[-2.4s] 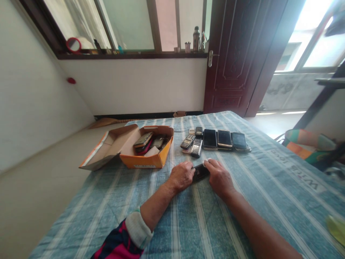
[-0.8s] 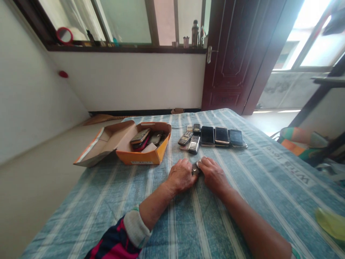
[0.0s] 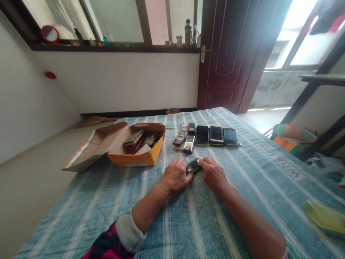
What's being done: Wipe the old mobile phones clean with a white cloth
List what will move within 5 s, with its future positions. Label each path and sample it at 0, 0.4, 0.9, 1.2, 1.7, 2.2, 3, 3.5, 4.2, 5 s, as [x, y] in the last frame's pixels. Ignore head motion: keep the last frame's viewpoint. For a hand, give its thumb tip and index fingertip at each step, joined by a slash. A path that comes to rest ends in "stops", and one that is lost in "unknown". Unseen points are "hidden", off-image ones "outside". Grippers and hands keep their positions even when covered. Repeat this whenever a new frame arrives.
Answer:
small white cloth: [199, 161] [194, 165] [205, 158] [193, 164] [197, 161] [193, 167] [196, 161] [194, 161] [195, 159] [195, 157]
right hand: [205, 167]/[198, 165] [197, 171]/[193, 173] [208, 164]/[202, 160] [197, 169]/[191, 167] [202, 169]/[196, 167] [195, 175]/[192, 175] [201, 168]/[196, 167] [199, 167]/[194, 162] [198, 165]/[194, 164] [197, 164]/[191, 162]

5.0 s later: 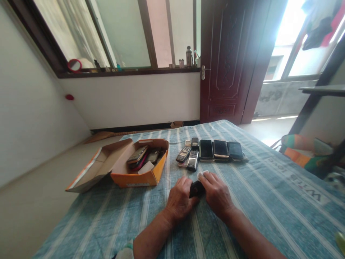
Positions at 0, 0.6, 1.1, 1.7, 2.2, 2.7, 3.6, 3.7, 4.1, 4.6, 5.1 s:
dark gray mobile phone: [196, 189] [198, 189] [197, 189] [195, 191] [199, 189] [197, 185] [204, 186] [203, 185] [202, 188] [201, 186] [202, 183]
small white cloth: [201, 175] [204, 174] [203, 175] [197, 180] [206, 176] [205, 175] [209, 175] [208, 175] [203, 177] [209, 174] [210, 170]
left hand: [194, 197]/[192, 191] [193, 198]/[192, 191] [193, 198]/[193, 190] [193, 199]/[195, 190] [193, 198]/[194, 191] [191, 193]/[192, 185] [199, 189]/[199, 193] [198, 189]/[200, 193] [199, 188]/[201, 193] [197, 185]/[201, 189] [199, 187]/[204, 184]
right hand: [203, 183]/[197, 180] [209, 182]/[199, 177] [210, 183]/[200, 178] [198, 187]/[195, 187] [211, 179]/[204, 177] [210, 179]/[204, 174] [215, 181]/[207, 179] [214, 180]/[206, 178] [208, 183]/[201, 182] [212, 177]/[207, 172] [215, 175]/[211, 170]

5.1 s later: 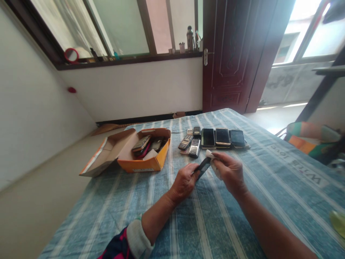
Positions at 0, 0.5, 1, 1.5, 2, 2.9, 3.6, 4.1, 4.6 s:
dark gray mobile phone: [202, 168] [198, 167] [198, 167] [194, 174] [200, 166] [192, 170] [197, 168] [197, 168] [194, 171]
small white cloth: [210, 155] [203, 160] [202, 160] [202, 183] [207, 166] [200, 170] [200, 162] [205, 162] [197, 165]
left hand: [199, 171]/[204, 169] [202, 169]/[205, 164] [201, 168]/[204, 165] [196, 165]/[197, 169] [199, 166]/[203, 160] [188, 169]/[194, 163] [196, 166]/[199, 162] [192, 166]/[195, 163] [195, 172]/[200, 165]
right hand: [214, 160]/[211, 156] [208, 165]/[201, 161] [208, 165]/[201, 161] [201, 174]/[194, 175] [208, 166]/[202, 164] [202, 173]/[196, 174] [206, 169]/[195, 163] [210, 168]/[203, 165] [200, 172]/[195, 167]

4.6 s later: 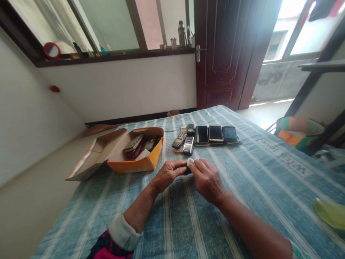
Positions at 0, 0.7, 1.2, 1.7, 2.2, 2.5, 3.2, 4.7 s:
dark gray mobile phone: [187, 169] [191, 169] [189, 168] [189, 167] [195, 167] [197, 167] [196, 167] [187, 163]
small white cloth: [190, 163] [200, 159] [194, 162] [192, 163] [204, 159] [206, 159] [206, 158] [201, 160]
left hand: [188, 170]/[193, 163] [187, 169]/[191, 166] [187, 171]/[192, 166] [189, 170]/[194, 166] [188, 170]/[191, 166] [189, 170]/[192, 167] [188, 168]/[191, 166] [183, 162]/[184, 162]
right hand: [193, 170]/[188, 165] [203, 165]/[198, 165] [195, 168]/[193, 169] [193, 168]/[191, 170] [208, 162]/[201, 162] [211, 162]/[204, 164] [208, 159]/[203, 156] [207, 163]/[198, 163]

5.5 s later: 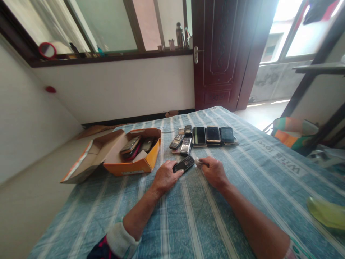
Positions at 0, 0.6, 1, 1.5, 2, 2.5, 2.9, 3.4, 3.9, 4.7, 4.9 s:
dark gray mobile phone: [184, 165] [184, 165] [184, 166] [184, 166] [183, 166] [184, 165] [184, 163] [185, 149] [185, 142] stops
left hand: [182, 171]/[180, 166] [181, 174]/[179, 167] [181, 174]/[178, 168] [182, 174]/[179, 170] [183, 169]/[179, 169] [182, 174]/[179, 170] [182, 171]/[180, 166] [185, 154]/[180, 152] [187, 146]/[181, 146] [188, 151]/[180, 143] [186, 151]/[179, 143]

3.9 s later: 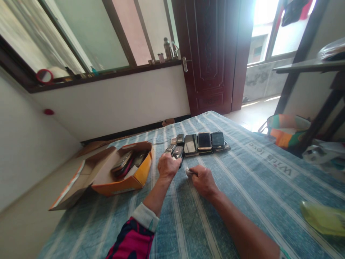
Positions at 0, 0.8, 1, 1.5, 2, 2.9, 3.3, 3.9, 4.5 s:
small white cloth: [188, 171] [189, 173] [189, 173] [189, 173] [189, 174] [189, 179] [189, 181] stops
left hand: [179, 158]/[173, 158] [180, 162]/[173, 155] [179, 163]/[172, 155] [179, 163]/[171, 154] [179, 165]/[171, 159] [170, 195]/[169, 191] [170, 197]/[169, 197] [174, 201]/[171, 202] [178, 204]/[174, 207]
right hand: [195, 174]/[187, 173] [195, 175]/[187, 176] [195, 175]/[187, 176] [195, 175]/[188, 176] [195, 175]/[188, 176] [193, 181]/[187, 181] [193, 184]/[188, 183] [192, 186]/[189, 184] [193, 188]/[189, 185]

